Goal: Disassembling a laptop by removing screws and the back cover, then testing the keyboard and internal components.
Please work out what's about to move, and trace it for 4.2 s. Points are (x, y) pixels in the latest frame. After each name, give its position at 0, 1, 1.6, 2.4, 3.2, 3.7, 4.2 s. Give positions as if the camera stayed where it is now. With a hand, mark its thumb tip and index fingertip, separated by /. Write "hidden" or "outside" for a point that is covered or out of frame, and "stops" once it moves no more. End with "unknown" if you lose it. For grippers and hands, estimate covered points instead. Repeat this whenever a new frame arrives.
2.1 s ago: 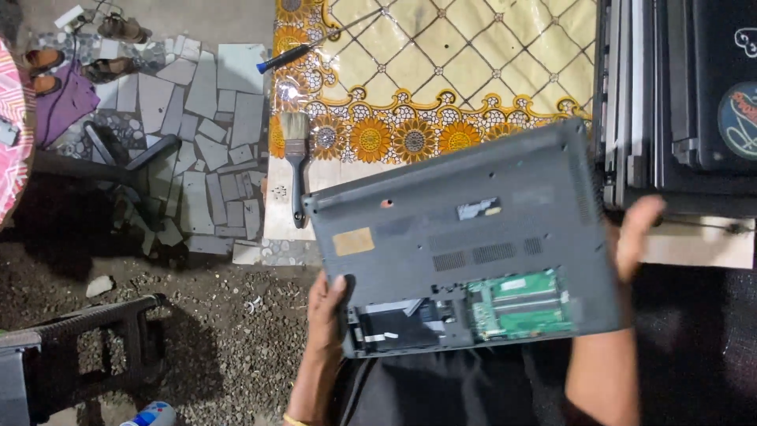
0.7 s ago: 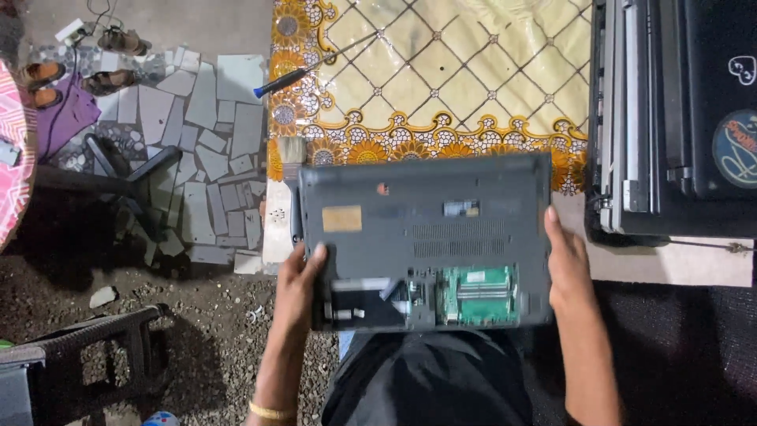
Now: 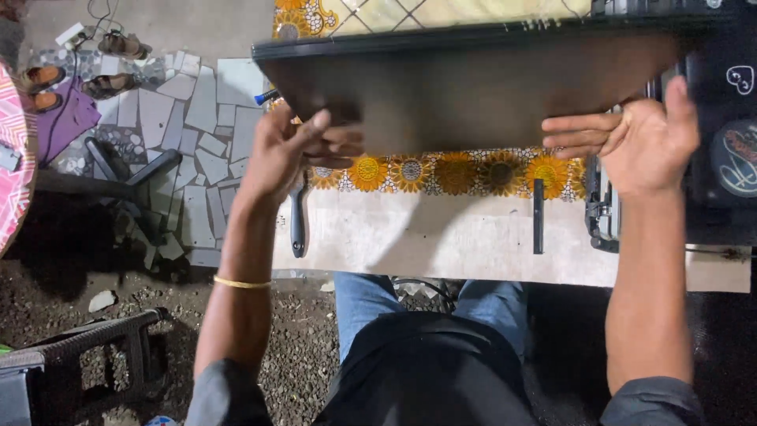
dark gray Acer laptop: (473, 83) (420, 77) (457, 52) (448, 57) (524, 14) (529, 4) outside
left hand: (326, 125)/(334, 131) (418, 163)/(390, 141) (519, 121)/(490, 115) (455, 86)/(434, 74) unknown

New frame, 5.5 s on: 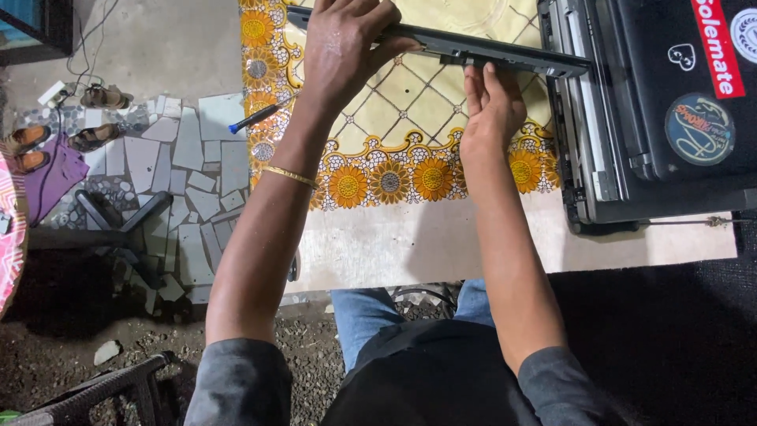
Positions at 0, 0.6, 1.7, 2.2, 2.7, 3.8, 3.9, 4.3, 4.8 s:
dark gray Acer laptop: (440, 45) (423, 91) (437, 80) (432, 87) (427, 95) stops
thin black plastic strip: hidden hidden (533, 161) (484, 157) (472, 163) (517, 227) (526, 238) (606, 241) (606, 234)
left hand: (423, 43)/(388, 30) (407, 136)/(392, 105) (412, 124)/(403, 93) unknown
right hand: (487, 66)/(496, 70) (537, 153)/(526, 148) (546, 152)/(534, 161) (483, 158)/(485, 163) (476, 163)/(475, 169) (522, 234)/(522, 224) (538, 250)/(536, 237) (627, 254)/(645, 244) (508, 163)/(518, 163)

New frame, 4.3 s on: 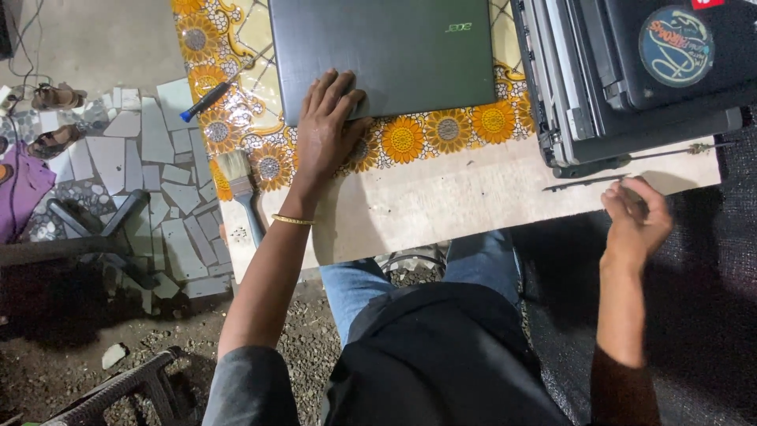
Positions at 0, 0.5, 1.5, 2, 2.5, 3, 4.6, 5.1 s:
dark gray Acer laptop: (382, 47) (377, 41) (382, 9) outside outside (357, 2) stops
left hand: (372, 115)/(362, 91) (368, 121)/(315, 71) (295, 59)/(294, 56) (262, 24)/(267, 33) (267, 17)/(263, 32) (222, 110)/(195, 90) (222, 256)/(208, 252) (320, 315)/(322, 308)
right hand: (608, 193)/(626, 180) (479, 111)/(489, 110) (482, 44)/(503, 45) outside (436, 1)/(472, 5) (447, 12)/outside (611, 200)/(599, 202) unknown

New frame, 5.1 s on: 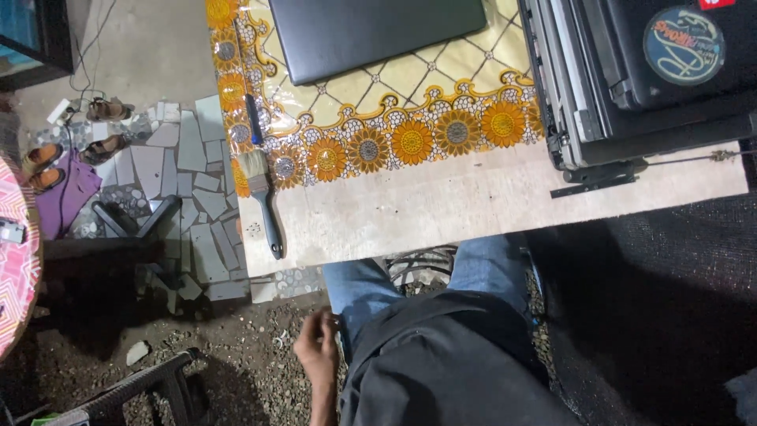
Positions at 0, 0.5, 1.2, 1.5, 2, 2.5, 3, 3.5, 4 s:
black Toshiba laptop with stickers: (693, 19) (677, 18) (585, 45) (489, 143) (414, 181) (402, 169) (405, 177) (407, 177) (409, 171)
left hand: (328, 316)/(331, 310) (387, 263)/(390, 256) (485, 95)/(479, 113) (369, 175)/(353, 156) (321, 129)/(309, 132) (300, 98)/(290, 107) (290, 184)/(284, 167) (357, 260)/(332, 236) (345, 256)/(317, 231)

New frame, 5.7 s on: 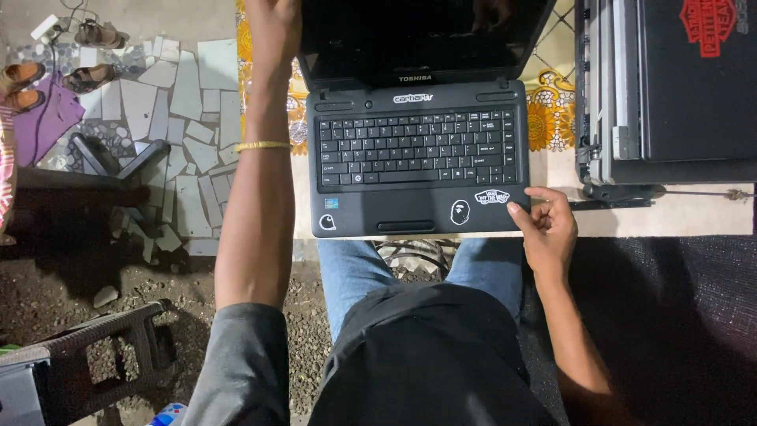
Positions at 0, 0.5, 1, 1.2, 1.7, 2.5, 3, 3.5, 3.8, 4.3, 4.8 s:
right hand: (513, 205)/(529, 193) (511, 169)/(519, 162) (498, 134)/(509, 110) (497, 136)/(508, 110) (498, 134)/(509, 108) (534, 132)/(549, 105) (534, 132)/(544, 97) (530, 136)/(508, 109) stops

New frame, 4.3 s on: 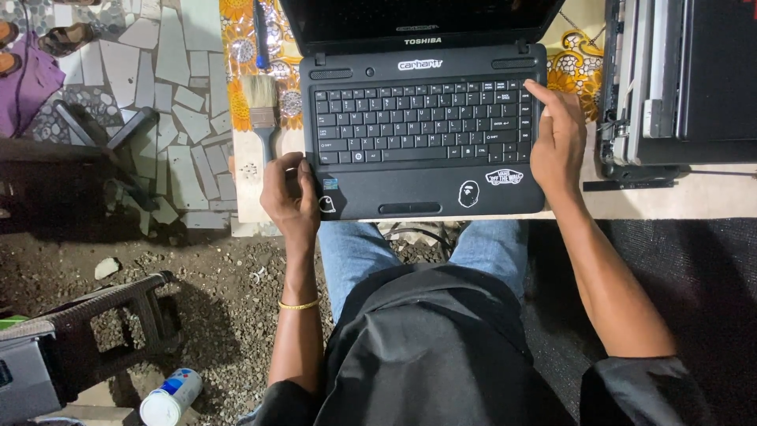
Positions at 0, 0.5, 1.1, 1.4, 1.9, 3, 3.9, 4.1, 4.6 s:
left hand: (300, 164)/(301, 156) (300, 165)/(301, 156) (300, 164)/(301, 155) (302, 165)/(302, 157) (300, 164)/(301, 156) (301, 165)/(302, 157) (340, 217)/(311, 205) (344, 218)/(312, 207) (359, 222)/(342, 202)
right hand: (549, 110)/(527, 82) (548, 110)/(527, 80) (547, 109)/(526, 81) (547, 111)/(525, 82) (548, 110)/(525, 82) (548, 108)/(527, 80) (545, 208)/(546, 188) (535, 209)/(539, 189) (531, 206)/(536, 192)

